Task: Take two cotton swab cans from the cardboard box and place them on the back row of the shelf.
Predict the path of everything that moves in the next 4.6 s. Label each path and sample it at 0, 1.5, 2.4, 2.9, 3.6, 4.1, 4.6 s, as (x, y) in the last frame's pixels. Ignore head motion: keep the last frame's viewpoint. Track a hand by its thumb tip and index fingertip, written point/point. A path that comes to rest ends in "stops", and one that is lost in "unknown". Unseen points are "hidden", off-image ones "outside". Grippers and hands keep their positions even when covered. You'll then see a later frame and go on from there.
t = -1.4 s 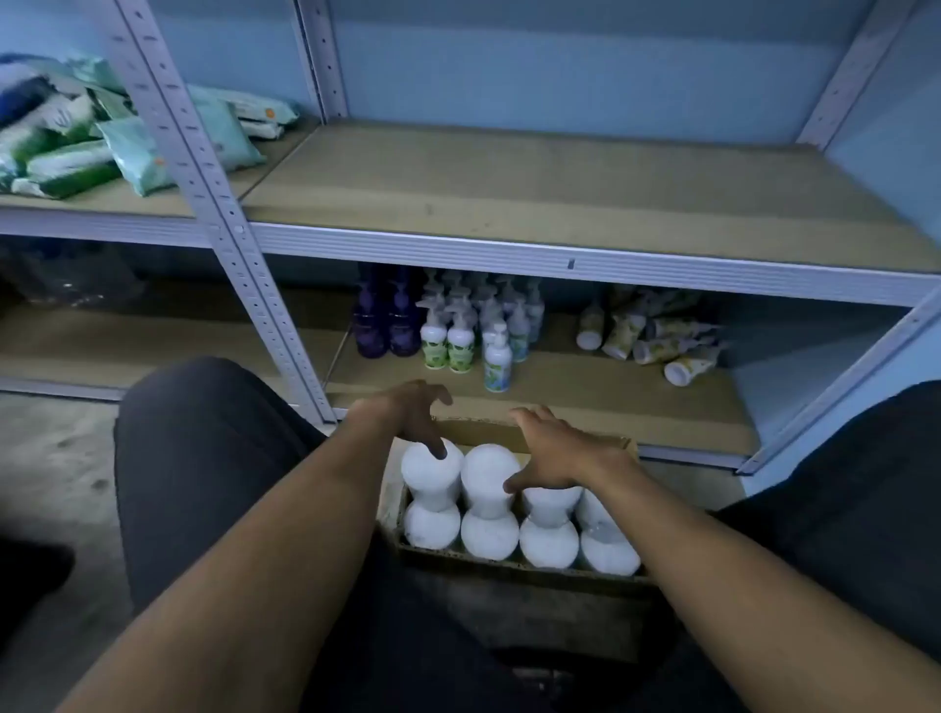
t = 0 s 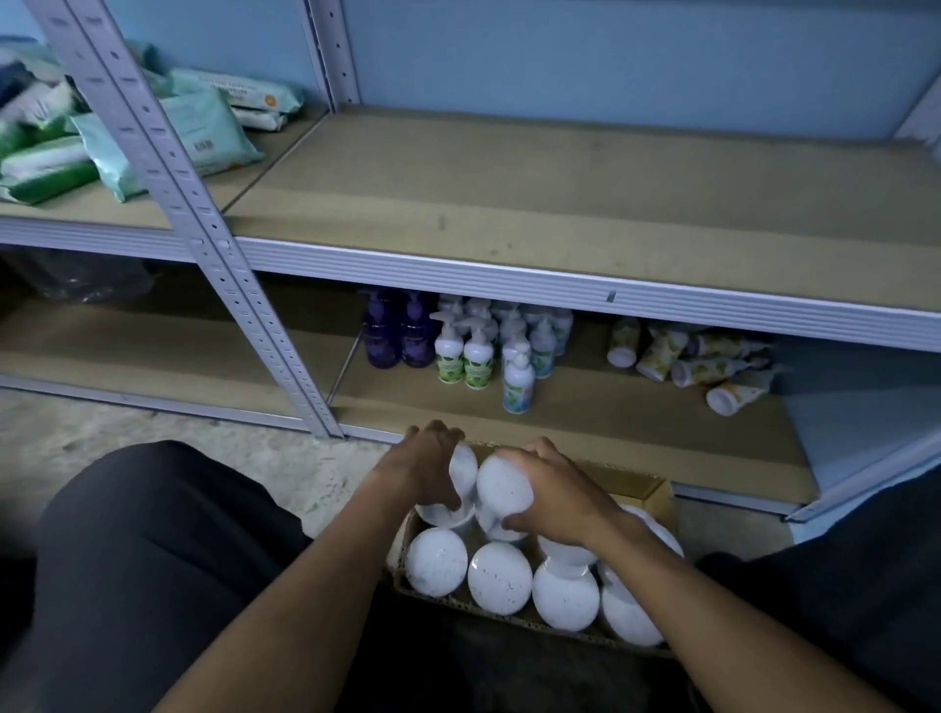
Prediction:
white cotton swab can: (453, 485) (801, 221) (801, 234) (817, 207) (832, 156) (830, 139) (830, 127)
white cotton swab can: (503, 492) outside (919, 241) (923, 206) (923, 156) (911, 140) (906, 131)
left hand: (457, 506)/(458, 430) (877, 216)/(849, 149) (830, 227)/(861, 178) (857, 190)/(885, 146) (873, 142)/(893, 106) (875, 123)/(889, 87) (871, 111)/(887, 79)
right hand: (505, 521)/(496, 450) (938, 229)/outside outside/(932, 215) outside/(930, 154) outside/(931, 110) outside/(927, 91) (940, 114)/(923, 82)

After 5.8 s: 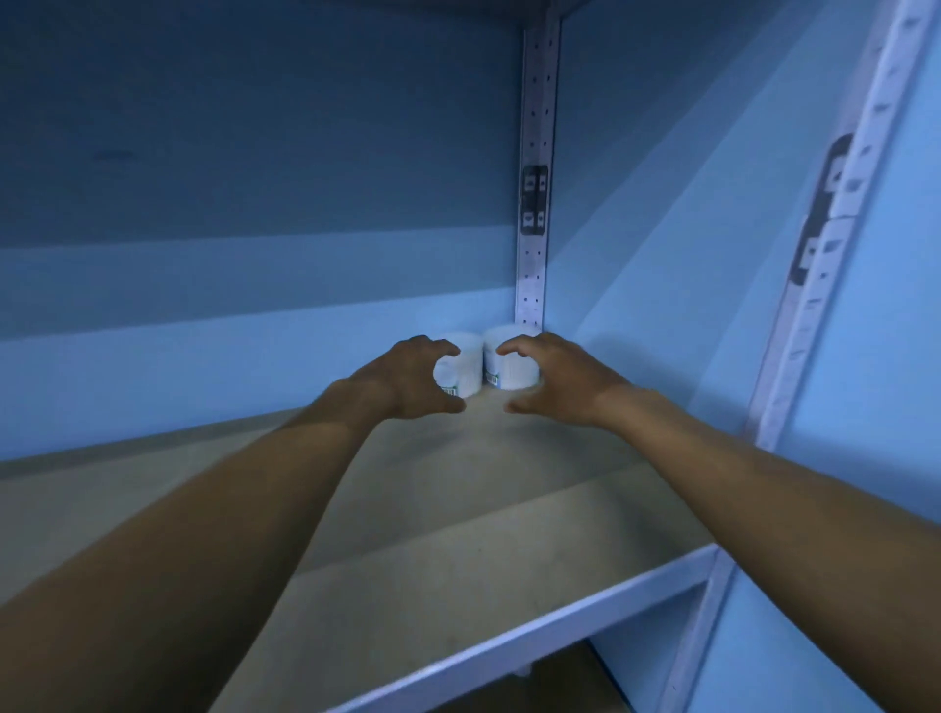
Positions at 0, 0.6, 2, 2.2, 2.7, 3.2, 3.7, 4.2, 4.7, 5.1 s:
white cotton swab can: hidden hidden outside outside outside outside outside outside (204, 628) (226, 611)
white cotton swab can: hidden hidden outside outside outside outside outside (317, 680) (346, 595) (356, 585)
left hand: (464, 406)/(458, 350) (463, 600)/(469, 523) outside outside outside outside outside outside/(197, 550) (240, 619)/(242, 498) (266, 602)/(262, 510)
right hand: (506, 410)/(500, 352) (492, 603)/(476, 498) outside outside outside outside outside outside/(274, 571) (306, 599)/(317, 523) (327, 587)/(336, 526)

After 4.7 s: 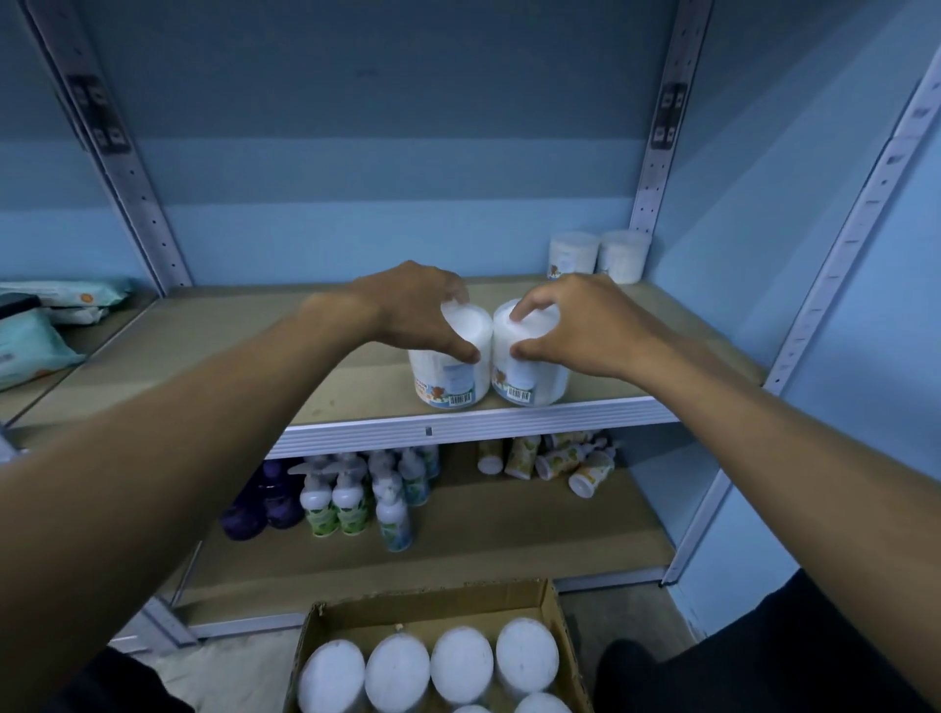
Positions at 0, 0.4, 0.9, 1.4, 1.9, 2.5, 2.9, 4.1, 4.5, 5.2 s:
white cotton swab can: (451, 360) (454, 364) (457, 365) (461, 344) (467, 311) (474, 288) (475, 276) (479, 264) stops
white cotton swab can: (529, 354) (528, 361) (526, 360) (523, 339) (520, 306) (519, 284) (520, 272) (524, 261) stops
left hand: (477, 351)/(466, 302) (480, 356)/(470, 317) (464, 361)/(474, 322) (468, 337)/(476, 302) (477, 304)/(482, 274) (483, 278)/(484, 252) (487, 265)/(488, 242) (486, 272)/(484, 249) (474, 299)/(475, 259) (411, 426)/(416, 382)
right hand: (511, 348)/(513, 317) (513, 356)/(517, 328) (546, 355)/(513, 326) (541, 326)/(512, 304) (539, 294)/(512, 272) (536, 268)/(513, 254) (532, 256)/(513, 244) (526, 267)/(517, 237) (526, 302)/(517, 263) (452, 420)/(440, 378)

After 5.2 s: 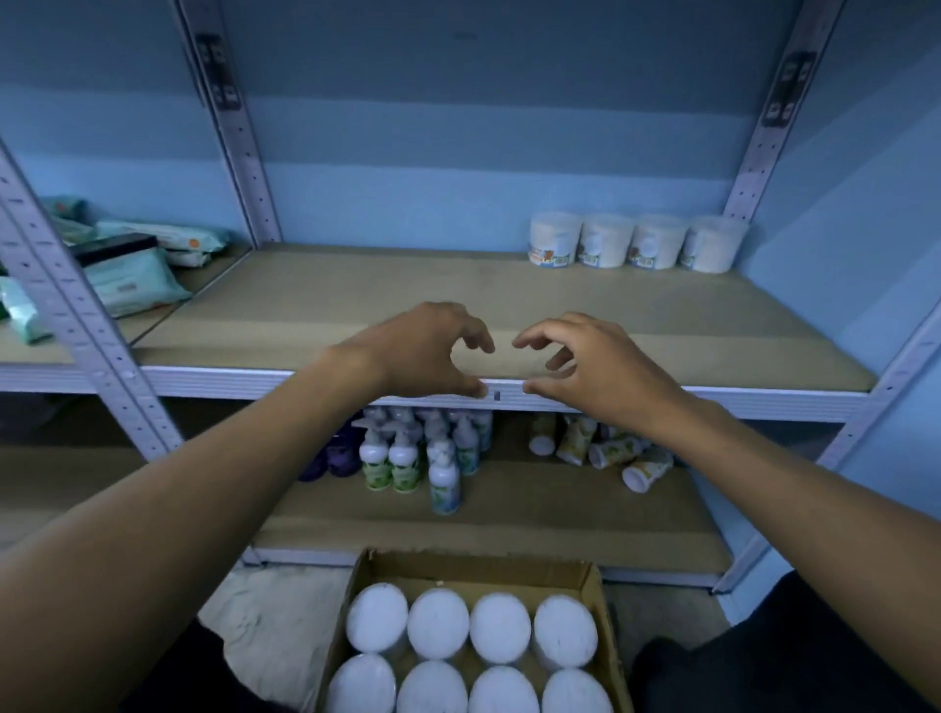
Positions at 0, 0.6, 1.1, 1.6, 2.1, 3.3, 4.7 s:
white cotton swab can: (378, 619) (378, 619) (378, 619) (388, 621) (390, 624) (388, 581) (409, 315)
white cotton swab can: (438, 623) (438, 623) (438, 623) (427, 624) (424, 626) (429, 570) (501, 318)
left hand: (484, 387)/(490, 346) (420, 530)/(426, 482) (388, 616)/(394, 559) (394, 640)/(399, 579) (394, 642)/(397, 577) (393, 604)/(395, 534) (453, 310)/(443, 257)
right hand: (524, 387)/(515, 345) (444, 535)/(441, 498) (434, 612)/(441, 549) (415, 648)/(428, 578) (404, 654)/(426, 583) (416, 603)/(428, 532) (470, 297)/(492, 275)

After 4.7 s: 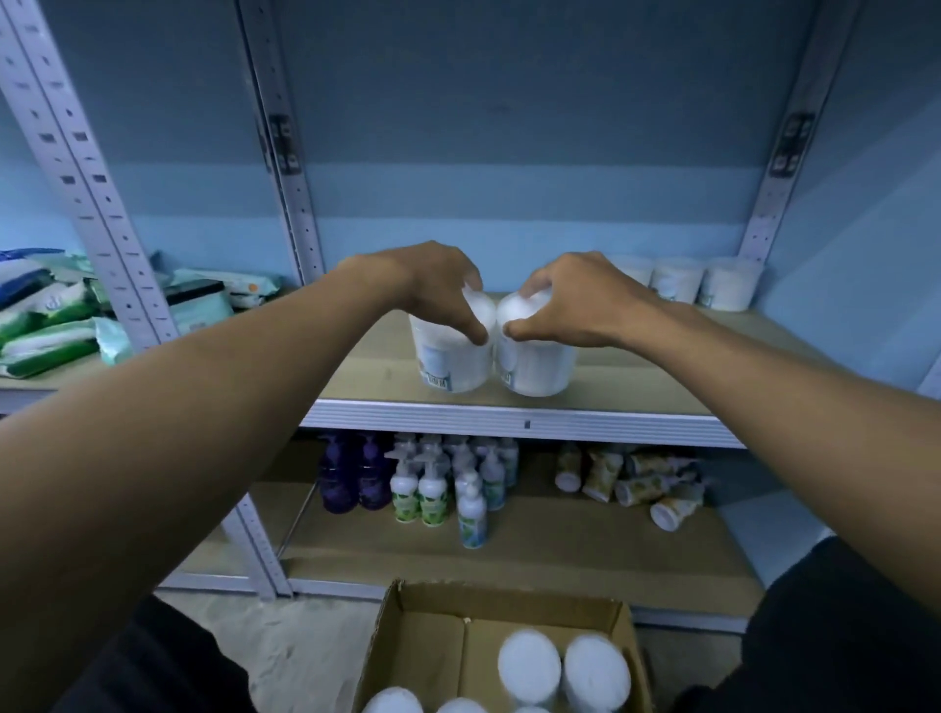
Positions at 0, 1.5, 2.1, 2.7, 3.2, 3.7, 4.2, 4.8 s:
white cotton swab can: (453, 344) (471, 355) (476, 336) (477, 308) (479, 292) (481, 284) stops
white cotton swab can: (535, 347) (536, 360) (534, 337) (528, 310) (526, 294) (526, 285) (526, 282) (529, 278)
left hand: (494, 339)/(482, 294) (478, 348)/(491, 325) (483, 327)/(494, 305) (485, 301)/(493, 283) (489, 285)/(495, 268) (491, 276)/(497, 261) (491, 273)/(498, 258) (493, 278)/(493, 245)
right hand: (509, 328)/(527, 309) (547, 339)/(517, 320) (545, 319)/(518, 302) (533, 291)/(514, 277) (529, 277)/(515, 264) (528, 270)/(515, 255) (530, 269)/(516, 253) (536, 277)/(532, 249)

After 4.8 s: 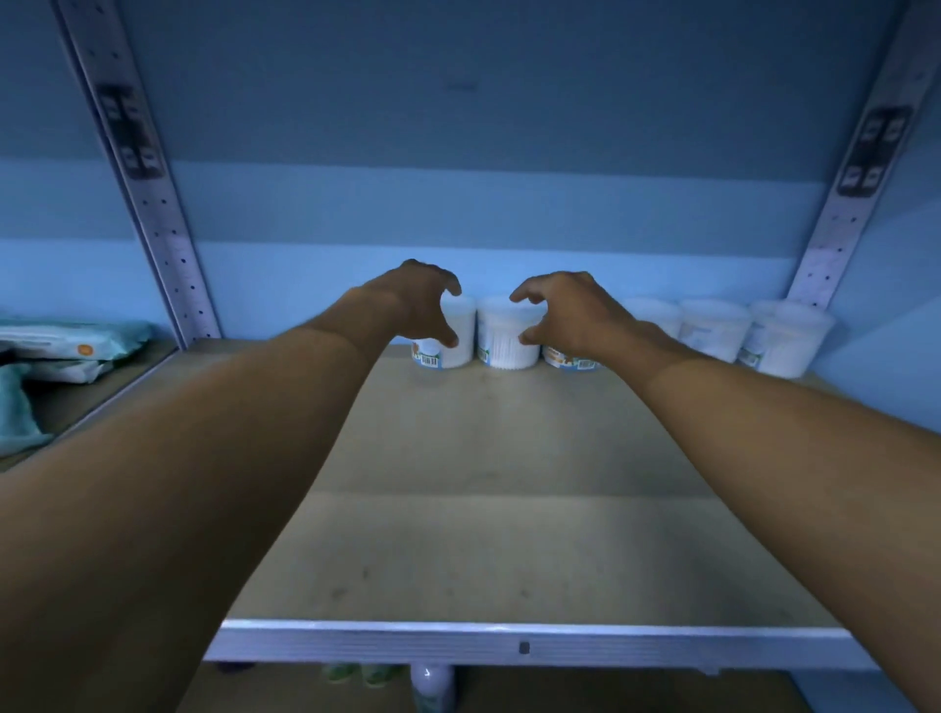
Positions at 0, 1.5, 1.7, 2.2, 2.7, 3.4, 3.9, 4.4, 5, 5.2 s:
left hand: (458, 339)/(457, 287) outside/(540, 645) outside/(561, 695) outside outside outside outside outside outside outside/(637, 669)
right hand: (522, 337)/(515, 294) outside/(587, 685) outside outside outside outside outside outside outside outside/(750, 711)

